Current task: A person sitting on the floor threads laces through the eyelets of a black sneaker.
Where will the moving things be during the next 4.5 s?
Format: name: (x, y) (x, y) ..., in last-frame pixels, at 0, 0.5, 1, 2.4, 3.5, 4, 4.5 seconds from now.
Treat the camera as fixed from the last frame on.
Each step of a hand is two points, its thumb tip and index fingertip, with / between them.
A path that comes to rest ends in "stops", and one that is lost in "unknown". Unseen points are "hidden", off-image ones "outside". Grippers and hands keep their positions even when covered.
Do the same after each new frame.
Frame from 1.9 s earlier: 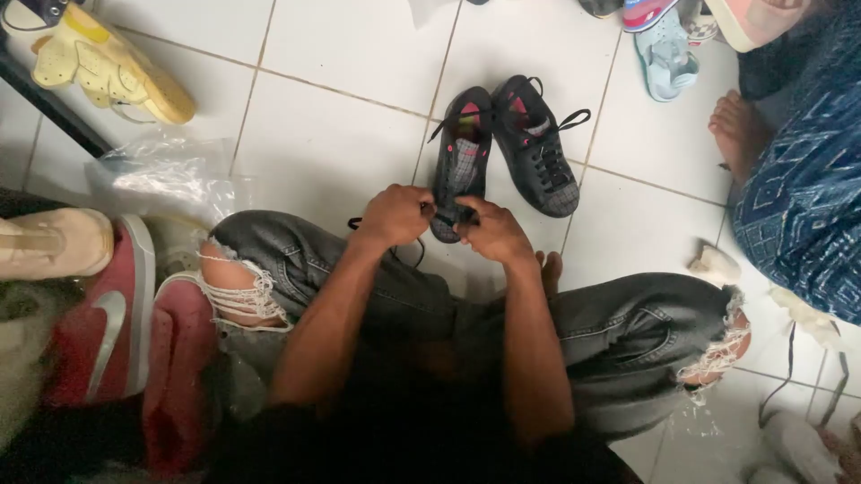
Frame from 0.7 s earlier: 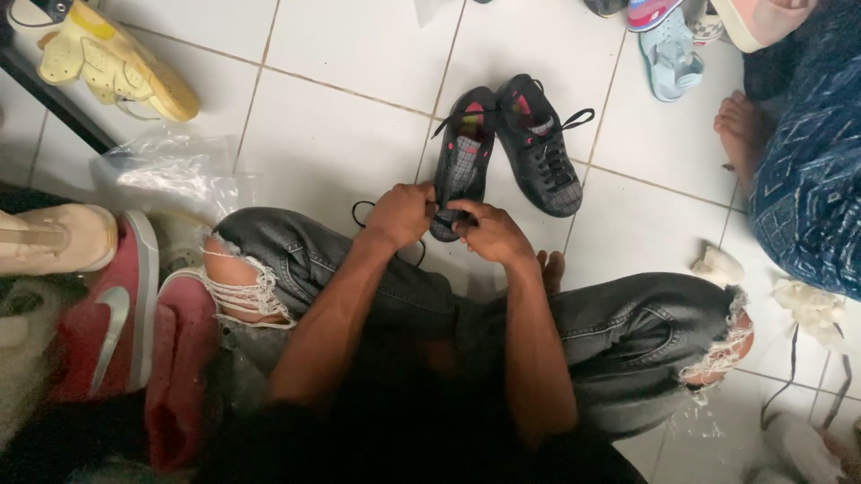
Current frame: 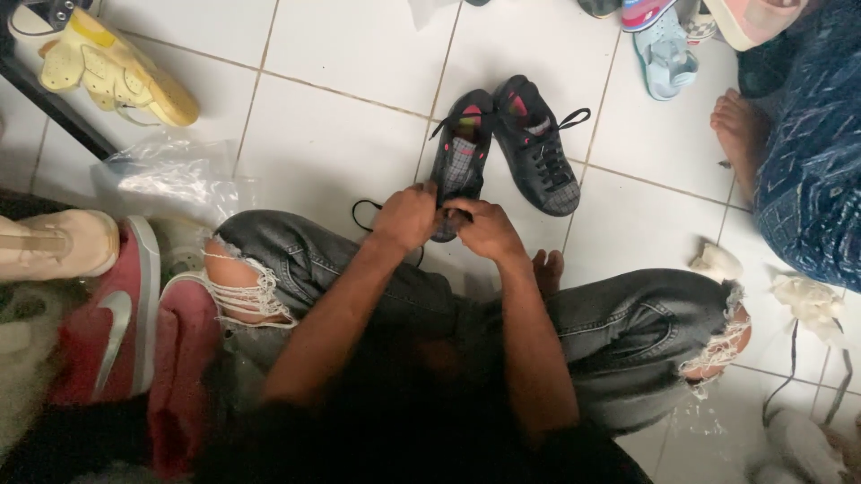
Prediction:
left hand: (433, 212)/(428, 201) (437, 208)/(430, 202) (437, 210)/(427, 210) (448, 180)/(449, 168) (441, 183)/(447, 190) (452, 188)/(435, 171) (442, 188)/(440, 187)

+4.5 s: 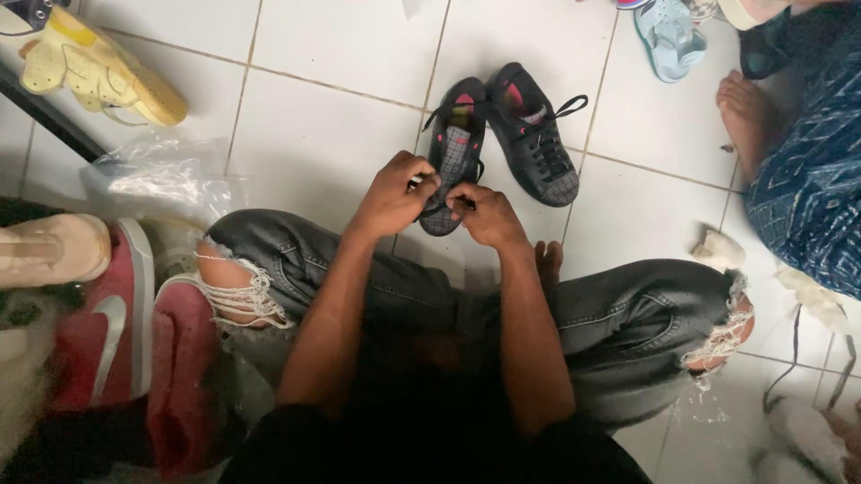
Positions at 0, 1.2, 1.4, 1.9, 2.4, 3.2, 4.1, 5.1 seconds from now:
left hand: (434, 176)/(432, 175) (438, 189)/(433, 186) (431, 178)/(434, 186) (428, 160)/(433, 169) (418, 174)/(411, 147) (426, 182)/(427, 178) (424, 174)/(432, 166) (424, 168)/(434, 169)

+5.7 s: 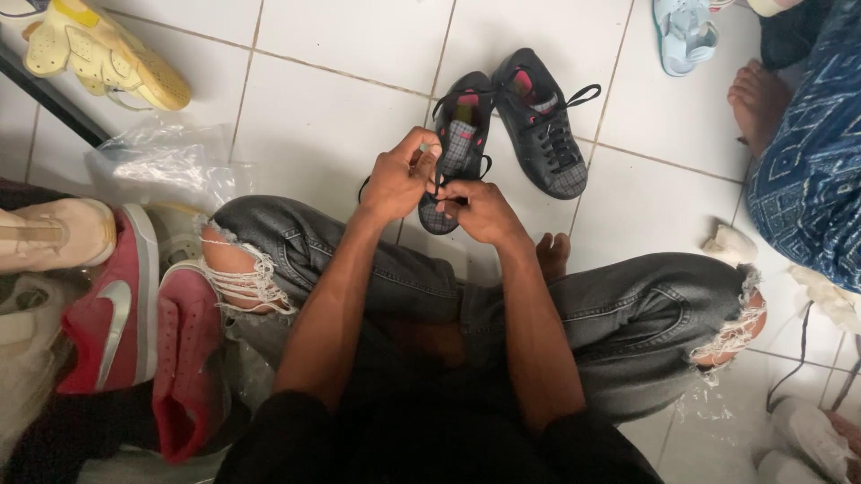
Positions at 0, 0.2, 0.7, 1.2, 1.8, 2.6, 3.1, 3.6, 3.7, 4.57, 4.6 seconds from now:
black shoelace: (436, 190) (433, 196) (441, 196) (467, 210) (478, 201) (481, 215) (451, 203) (441, 203) (440, 204) (454, 211) (455, 211)
left hand: (432, 151)/(439, 152) (416, 147)/(420, 148) (442, 168)/(456, 158) (463, 212)/(466, 209) (464, 204)/(466, 198) (470, 217)/(476, 216) (458, 178)/(463, 185) (406, 142)/(420, 145) (390, 125)/(410, 132) (462, 180)/(461, 182) (462, 181)/(460, 183)
right hand: (441, 205)/(436, 198) (440, 208)/(436, 199) (471, 209)/(466, 203) (489, 210)/(485, 203) (511, 181)/(524, 179) (538, 154)/(547, 141) (467, 197)/(481, 182) (475, 219)/(484, 206) (488, 223)/(498, 214) (466, 178)/(468, 170) (465, 179)/(468, 172)

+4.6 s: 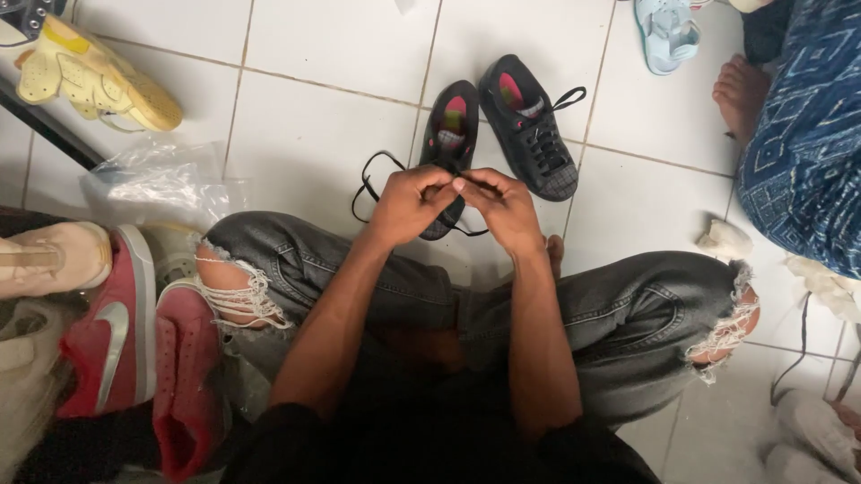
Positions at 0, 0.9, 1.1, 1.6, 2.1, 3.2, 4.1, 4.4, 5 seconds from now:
black shoelace: (448, 215) (489, 216) (472, 224) (468, 204) (467, 201) (454, 220) (456, 214) stops
left hand: (454, 185)/(453, 187) (486, 225)/(491, 221) (446, 179)/(458, 164) (461, 186)/(469, 178) (459, 189)/(464, 180) (440, 202)/(450, 204) (451, 210)/(455, 201) stops
right hand: (456, 182)/(460, 175) (531, 152)/(520, 161) (502, 169)/(495, 177) (479, 183)/(484, 163) (471, 190)/(470, 179) (475, 207)/(474, 201) stops

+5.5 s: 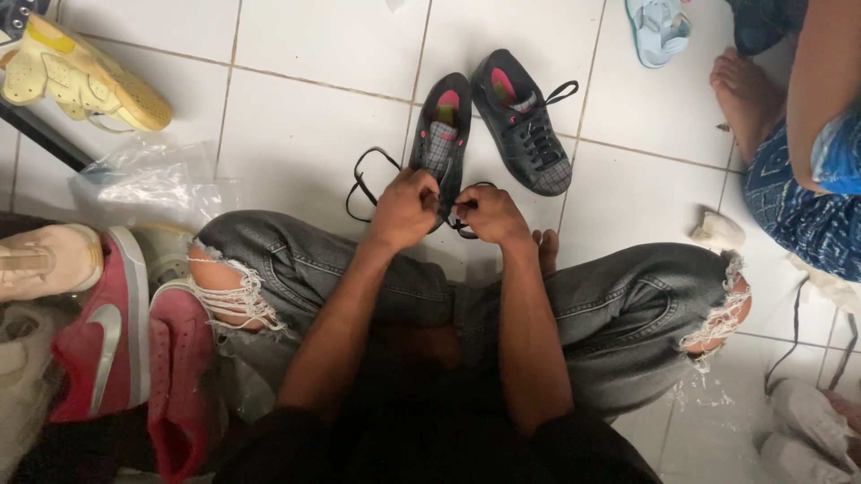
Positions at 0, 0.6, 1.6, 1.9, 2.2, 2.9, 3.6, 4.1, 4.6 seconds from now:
black shoelace: (445, 215) (434, 203) (435, 221) (433, 215) (433, 207) (437, 212) (437, 211) (421, 215) (437, 212)
left hand: (432, 196)/(433, 192) (416, 168)/(425, 156) (431, 202)/(423, 200) (436, 180)/(432, 191) (420, 154)/(422, 180) (430, 202)/(419, 197) (432, 193)/(428, 205) (396, 160)/(396, 176) (430, 216)/(419, 224)
right hand: (458, 210)/(456, 203) (456, 212)/(453, 204) (458, 209)/(455, 208) (462, 217)/(453, 208) (462, 212)/(454, 208) (432, 194)/(461, 214) (440, 200)/(456, 212) stops

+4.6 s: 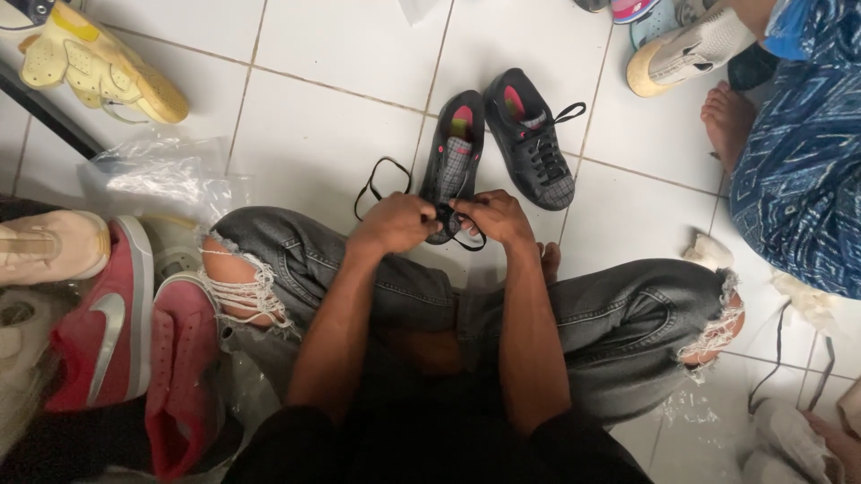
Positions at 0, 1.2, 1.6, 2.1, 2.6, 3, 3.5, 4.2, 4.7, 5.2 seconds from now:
black shoelace: (445, 219) (403, 204) (380, 187) (376, 184) (373, 188) (379, 190) (370, 188) (374, 191) (374, 187) (373, 181)
left hand: (439, 223)/(427, 231) (379, 147)/(369, 177) (434, 201)/(439, 197) (424, 188)/(417, 186) (425, 195)/(422, 186) (432, 218)/(443, 206) (423, 187)/(420, 184) (442, 201)/(441, 202) (429, 196)/(427, 195) (417, 194)/(417, 198)
right hand: (452, 208)/(461, 221) (449, 205)/(463, 220) (457, 220)/(460, 219) (465, 213)/(458, 206) (449, 220)/(444, 212) (454, 218)/(451, 209) (469, 209)/(469, 210) (456, 190)/(469, 195) (459, 191)/(470, 195) (440, 220)/(452, 222)

